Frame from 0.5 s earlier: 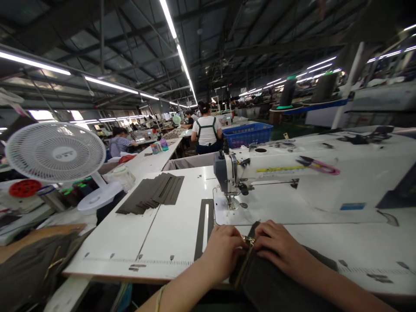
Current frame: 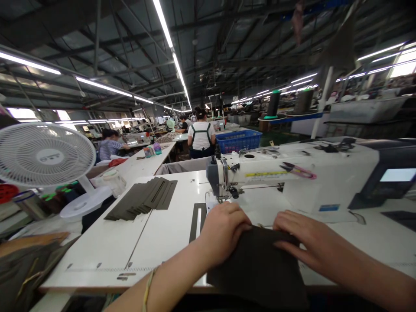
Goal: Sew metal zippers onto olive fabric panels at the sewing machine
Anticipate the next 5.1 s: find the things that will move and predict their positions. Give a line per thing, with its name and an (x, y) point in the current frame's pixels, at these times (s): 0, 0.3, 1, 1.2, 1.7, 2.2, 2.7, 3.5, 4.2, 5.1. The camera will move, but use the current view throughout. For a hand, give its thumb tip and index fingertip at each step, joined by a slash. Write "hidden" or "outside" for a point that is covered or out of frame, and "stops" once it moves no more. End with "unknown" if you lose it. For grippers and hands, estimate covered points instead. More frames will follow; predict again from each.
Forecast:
olive fabric panel with metal zipper: (257, 264) (289, 216) (270, 250) (267, 251) (270, 250) (265, 248) (266, 245) (265, 230) (270, 230) (269, 232)
slotted olive zipper trim strip: (198, 221) (198, 221) (198, 221) (198, 221) (198, 221) (198, 221) (198, 221) (200, 243) (240, 234) (239, 233)
left hand: (249, 225)/(251, 227) (253, 222)/(255, 221) (252, 273)/(237, 228) (254, 271)/(237, 226) (256, 273)/(236, 222) unknown
right hand: (276, 234)/(279, 238) (298, 260)/(277, 253) (261, 207)/(264, 212) (266, 212)/(268, 213) (262, 204)/(263, 204) (275, 230)/(265, 225) (246, 234)/(240, 229) (239, 238)/(230, 222) (242, 239)/(230, 223) (244, 236)/(233, 216)

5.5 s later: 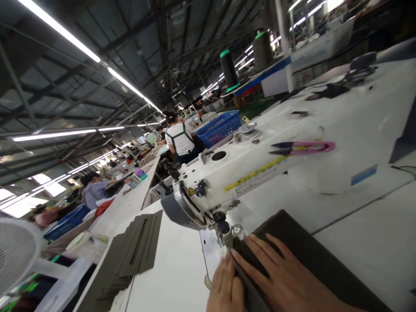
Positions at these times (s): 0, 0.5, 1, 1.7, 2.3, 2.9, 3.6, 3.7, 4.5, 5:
olive fabric panel with metal zipper: (302, 256) (308, 256) (303, 258) (323, 289) (311, 276) (319, 278) (299, 265) (297, 265) (267, 243) (268, 235)
slotted olive zipper trim strip: (250, 282) (247, 268) (247, 276) outside outside outside (260, 296) (259, 296) (237, 267) (239, 254)
right hand: (247, 287)/(234, 253) (244, 269)/(235, 247) (250, 277)/(240, 246) outside/(245, 253) unknown

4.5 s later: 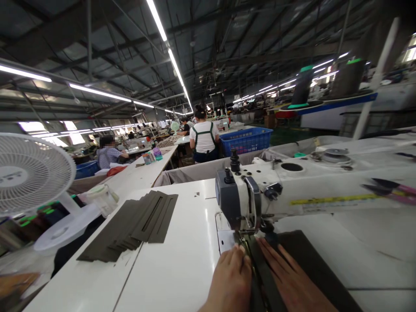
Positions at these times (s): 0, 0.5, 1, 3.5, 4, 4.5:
olive fabric panel with metal zipper: (306, 269) (302, 261) (306, 262) (312, 284) (296, 256) (288, 247)
slotted olive zipper trim strip: (261, 277) (260, 266) (261, 266) (265, 278) (256, 257) (252, 246)
left hand: (247, 262)/(250, 258) (244, 261)/(250, 255) (244, 259)/(251, 258) (257, 279)/(257, 272) (249, 260)/(249, 256) (241, 258)/(250, 255)
right hand: (268, 291)/(249, 257) (276, 281)/(250, 258) (274, 277)/(248, 252) unknown

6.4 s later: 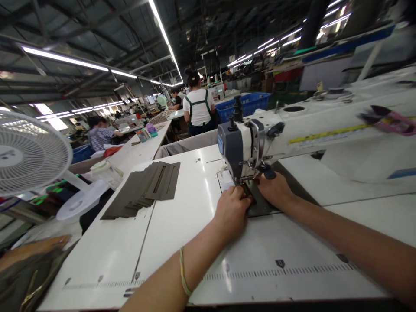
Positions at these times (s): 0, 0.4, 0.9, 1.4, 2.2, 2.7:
olive fabric panel with metal zipper: (286, 186) (282, 186) (284, 187) (281, 180) (278, 176) (278, 175)
slotted olive zipper trim strip: (255, 198) (253, 199) (254, 197) (252, 191) (247, 188) (247, 188)
left hand: (247, 208)/(251, 204) (242, 210)/(252, 202) (249, 209)/(255, 209) (247, 197)/(250, 198) (244, 191)/(245, 193) (243, 193)/(245, 192)

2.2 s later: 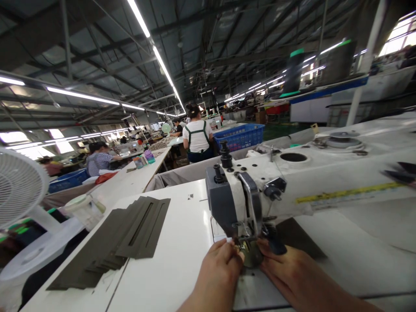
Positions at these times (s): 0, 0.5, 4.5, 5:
olive fabric panel with metal zipper: (291, 238) (291, 235) outside (335, 301)
slotted olive zipper trim strip: (251, 253) (250, 250) (280, 258) (294, 245)
left hand: (246, 258)/(249, 260) (245, 259)/(248, 257) (239, 269)/(247, 261) (238, 261)/(248, 262)
right hand: (264, 261)/(252, 270) (265, 257)/(261, 271) unknown

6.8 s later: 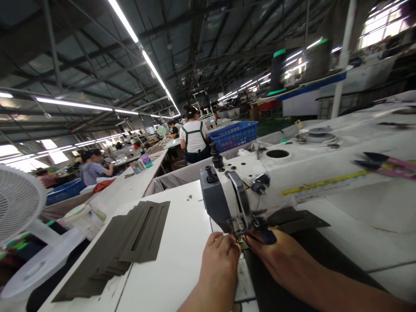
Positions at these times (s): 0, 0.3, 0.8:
olive fabric panel with metal zipper: (309, 260) (306, 255) outside
slotted olive zipper trim strip: (289, 223) (292, 225) outside
left hand: (237, 247)/(242, 253) (235, 247)/(241, 252) outside
right hand: (259, 247)/(240, 247) (262, 243)/(247, 235) unknown

